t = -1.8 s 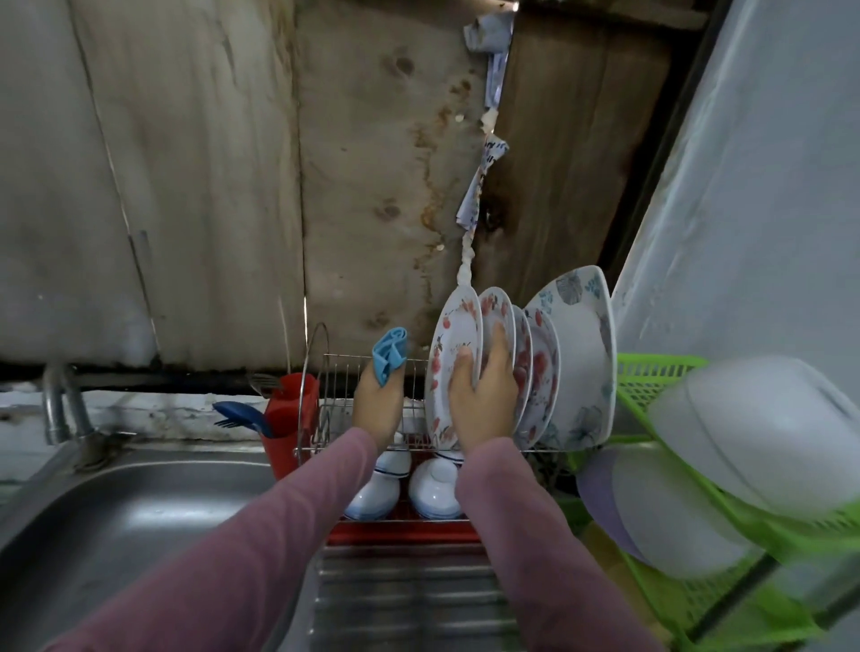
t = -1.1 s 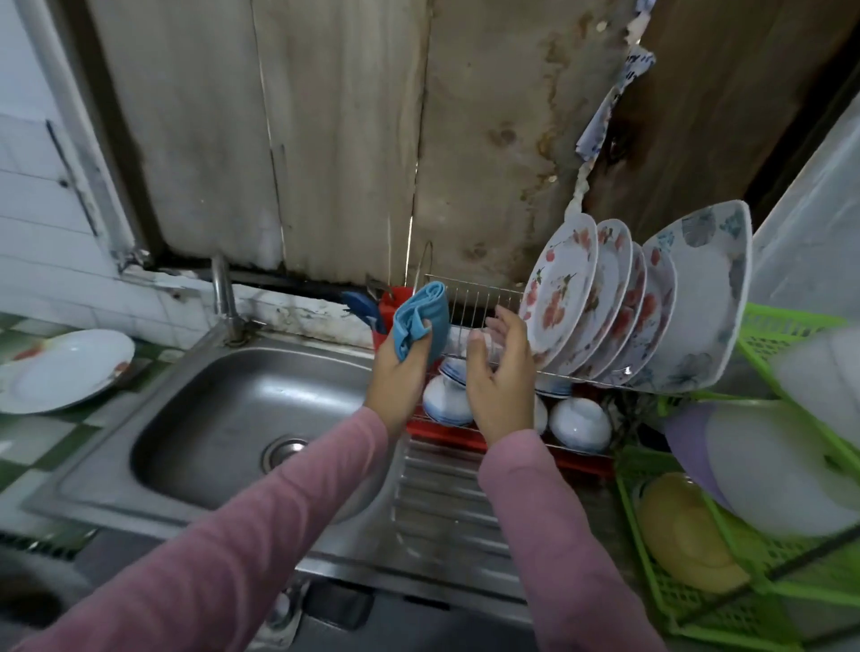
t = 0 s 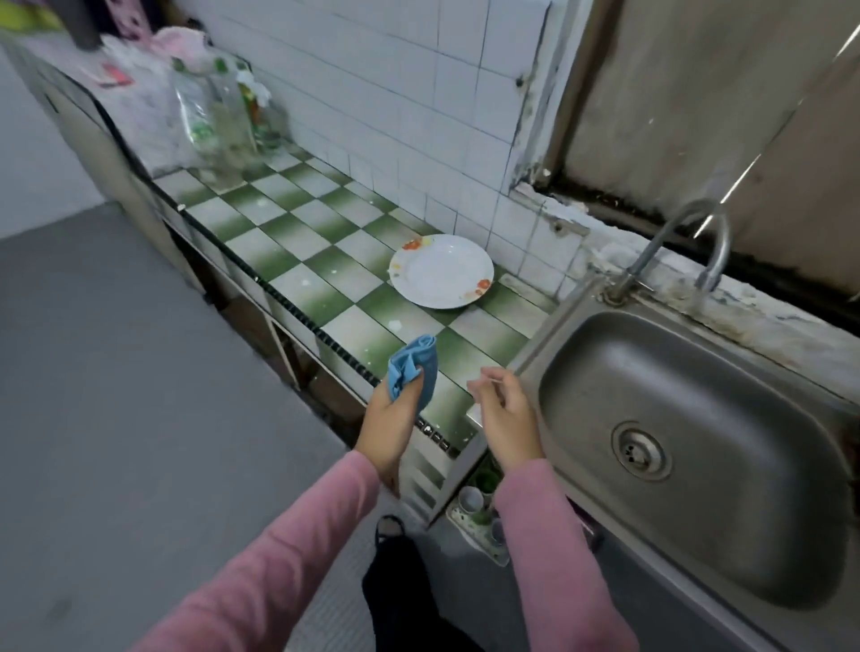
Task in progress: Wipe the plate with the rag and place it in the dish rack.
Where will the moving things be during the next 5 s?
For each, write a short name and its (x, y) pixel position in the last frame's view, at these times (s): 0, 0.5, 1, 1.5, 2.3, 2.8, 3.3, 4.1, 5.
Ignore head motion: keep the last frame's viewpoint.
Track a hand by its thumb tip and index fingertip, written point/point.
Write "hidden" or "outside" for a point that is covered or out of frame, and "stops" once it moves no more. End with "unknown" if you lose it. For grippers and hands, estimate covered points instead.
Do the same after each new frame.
blue rag: (413, 368) (379, 248) (389, 217) (387, 204) (390, 198) (389, 199) (388, 199) (387, 191) (408, 190)
white plate with orange flowers on rim: (441, 270) (441, 270) (440, 270) (444, 280) (450, 290) (459, 287) (455, 258) (453, 216) (438, 205)
left hand: (423, 369)/(425, 354) (385, 248)/(387, 238) (394, 219)/(396, 216) (389, 207)/(393, 211) (390, 202)/(392, 203) (392, 201)/(394, 203) (392, 201)/(394, 203) (391, 193)/(394, 195) (412, 185)/(421, 193)
right hand: (476, 380)/(474, 374) (450, 273)/(451, 273) (458, 279)/(452, 286) (449, 286)/(466, 305) (457, 294)/(477, 311) (476, 283)/(490, 279) (473, 222)/(476, 229) (460, 190)/(467, 194) (457, 174)/(457, 187)

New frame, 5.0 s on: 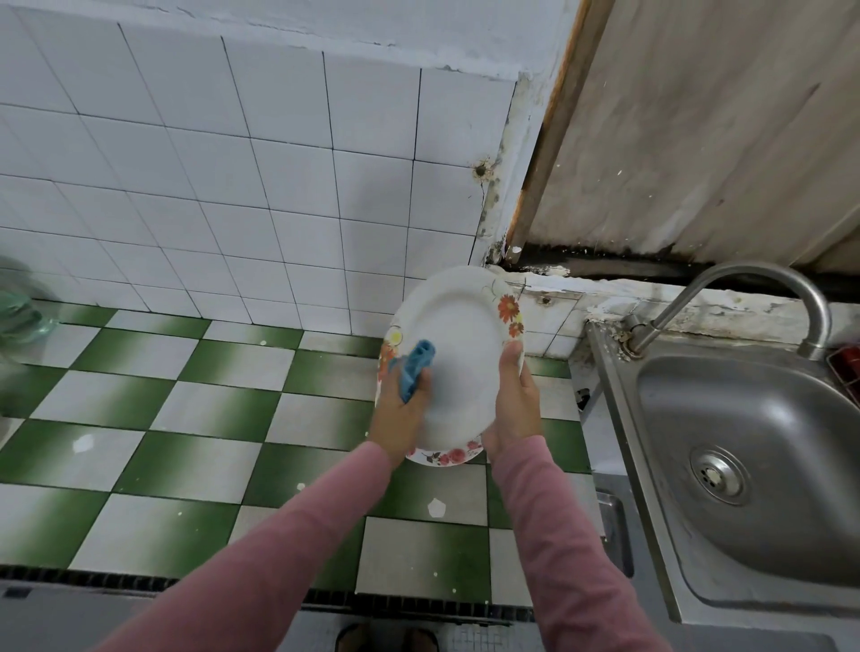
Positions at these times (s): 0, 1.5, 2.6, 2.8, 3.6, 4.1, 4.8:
blue rag: (415, 367) (471, 314) (444, 363) (472, 345) (450, 387) (458, 385) (366, 325)
white plate with orange flowers on rim: (451, 359) (415, 344) (454, 330) (427, 332) (456, 334) (451, 333) (448, 347)
left hand: (433, 367)/(424, 356) (474, 327)/(469, 272) (446, 370)/(443, 330) (476, 356)/(471, 306) (450, 395)/(449, 353) (449, 411)/(467, 360) (374, 314)/(374, 309)
right hand: (511, 339)/(488, 339) (504, 318)/(459, 318) (527, 306)/(479, 320) (506, 306)/(464, 316) (527, 312)/(488, 324) (533, 315)/(488, 320) (532, 367)/(499, 367)

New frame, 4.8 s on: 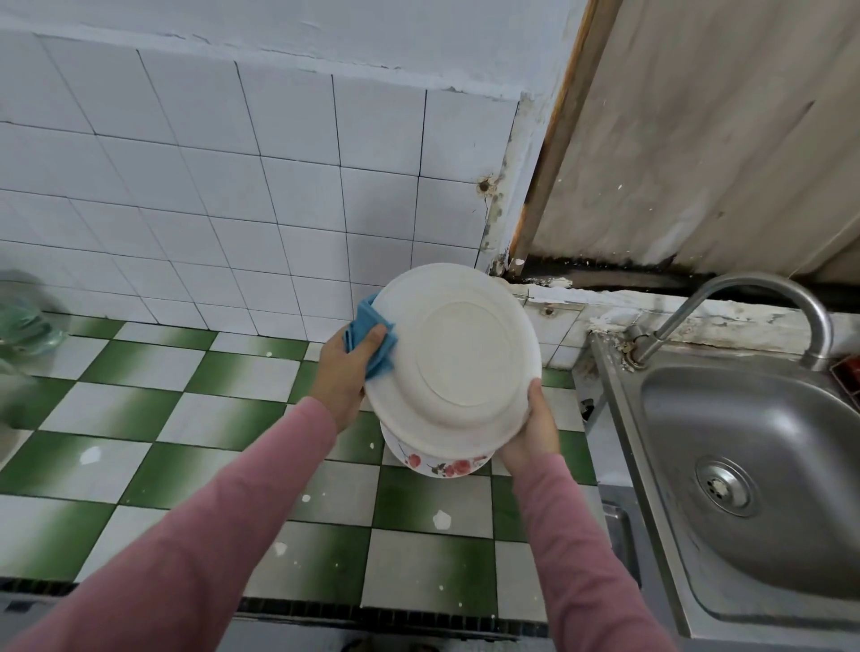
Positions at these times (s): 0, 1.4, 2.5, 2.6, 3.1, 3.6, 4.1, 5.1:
blue rag: (372, 337) (438, 296) (416, 329) (421, 335) (456, 314) (461, 372) (442, 364) (327, 333)
white plate with orange flowers on rim: (453, 359) (438, 375) hidden hidden hidden (461, 359) (478, 364) (459, 377)
left hand: (381, 326)/(381, 322) (445, 296)/(450, 283) (408, 324)/(410, 307) (418, 337)/(417, 312) (477, 331)/(477, 298) (463, 411)/(484, 369) (441, 397)/(459, 345) (330, 320)/(327, 330)
right hand: (536, 378)/(503, 378) (489, 321)/(457, 323) unknown

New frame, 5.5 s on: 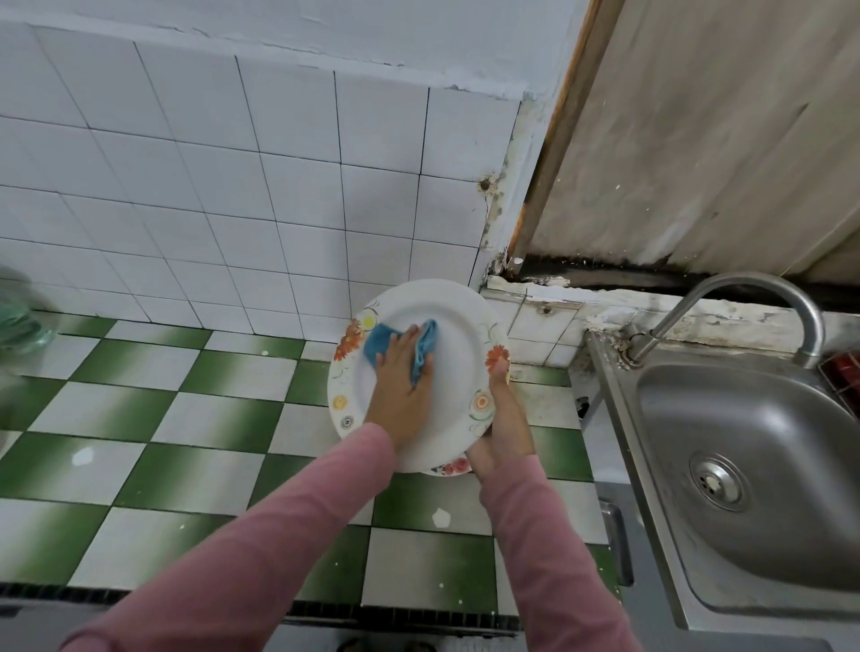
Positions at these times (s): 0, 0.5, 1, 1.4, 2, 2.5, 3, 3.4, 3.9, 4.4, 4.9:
blue rag: (403, 347) (425, 397) (510, 396) (781, 473) outside outside outside outside outside outside outside
white plate with orange flowers on rim: (419, 375) (453, 362) (579, 399) outside outside outside outside outside outside outside outside
left hand: (427, 352)/(419, 325) (425, 424)/(446, 389) (510, 364)/(509, 382) (719, 409)/(790, 446) outside outside outside outside outside outside outside
right hand: (492, 360)/(468, 358) (522, 349)/(497, 344) (642, 388)/(643, 369) outside outside outside outside outside outside outside outside

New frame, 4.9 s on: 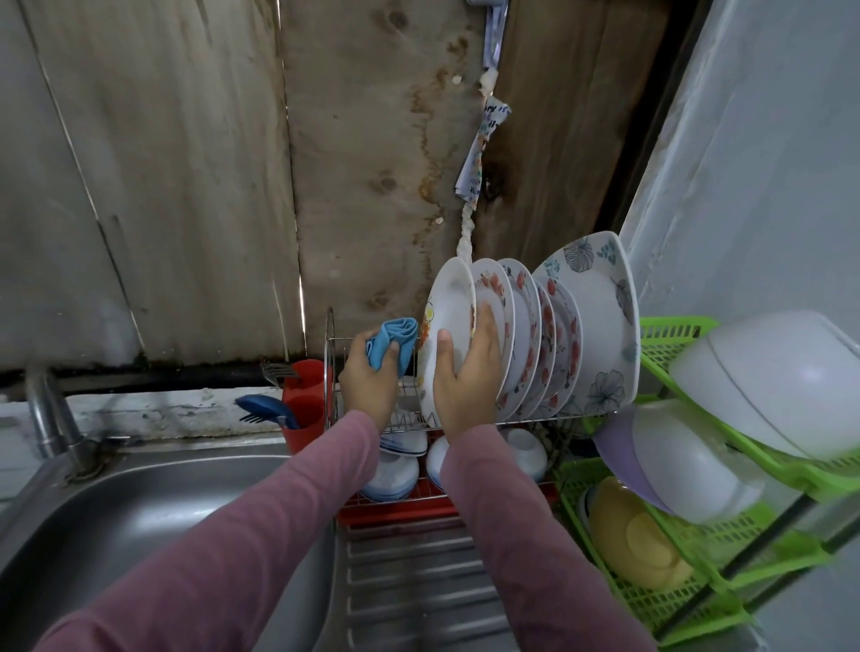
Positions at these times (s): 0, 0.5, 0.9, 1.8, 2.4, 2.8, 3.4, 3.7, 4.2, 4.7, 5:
blue rag: (394, 343) (343, 411) (39, 610) outside outside outside outside outside outside outside outside
left hand: (393, 342)/(384, 331) (341, 408)/(333, 390) (29, 606)/(35, 576) outside outside outside outside outside outside outside outside
right hand: (447, 328)/(482, 302) (389, 399)/(418, 364) (111, 572)/(152, 522) outside outside outside outside outside outside outside outside

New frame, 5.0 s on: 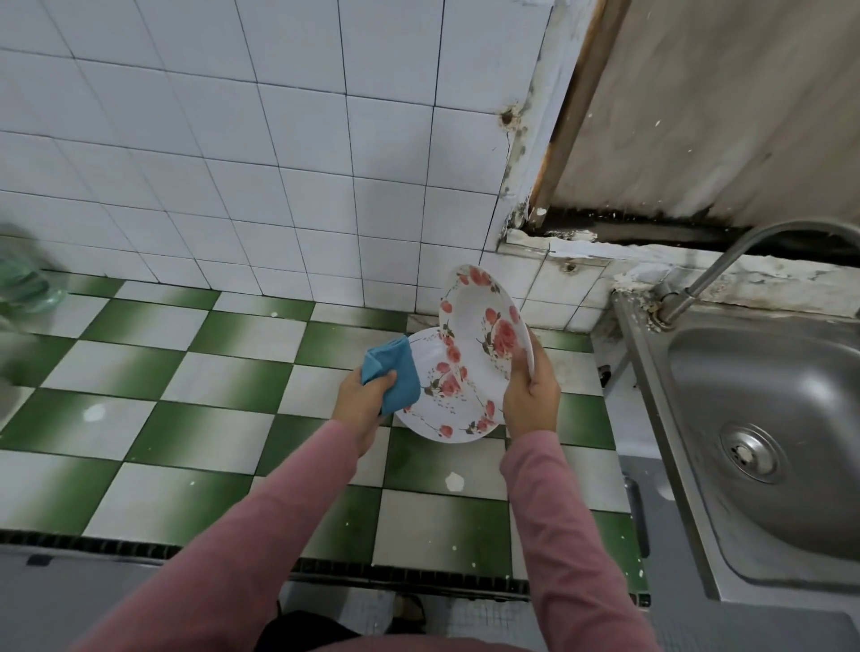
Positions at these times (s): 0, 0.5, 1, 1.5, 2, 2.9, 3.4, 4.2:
blue rag: (391, 374) (401, 334) (482, 320) (509, 353) (486, 302) (521, 384) (459, 339) (377, 298)
white deep plate with pink roses: (485, 339) (492, 348) (462, 347) (477, 348) (444, 349) (493, 349) (496, 356) (463, 301)
left hand: (395, 372)/(387, 361) (407, 343)/(399, 329) (490, 348)/(488, 294) (526, 378)/(523, 320) (521, 319)/(486, 278) (534, 405)/(533, 355) (471, 366)/(463, 312) (435, 310)/(429, 293)
right hand: (517, 341)/(514, 323) (540, 346)/(530, 338) (547, 343)/(493, 331) (555, 331)/(501, 327) (525, 326)/(481, 318) (581, 333)/(518, 329) (581, 343)/(533, 318) (554, 312)/(511, 340)

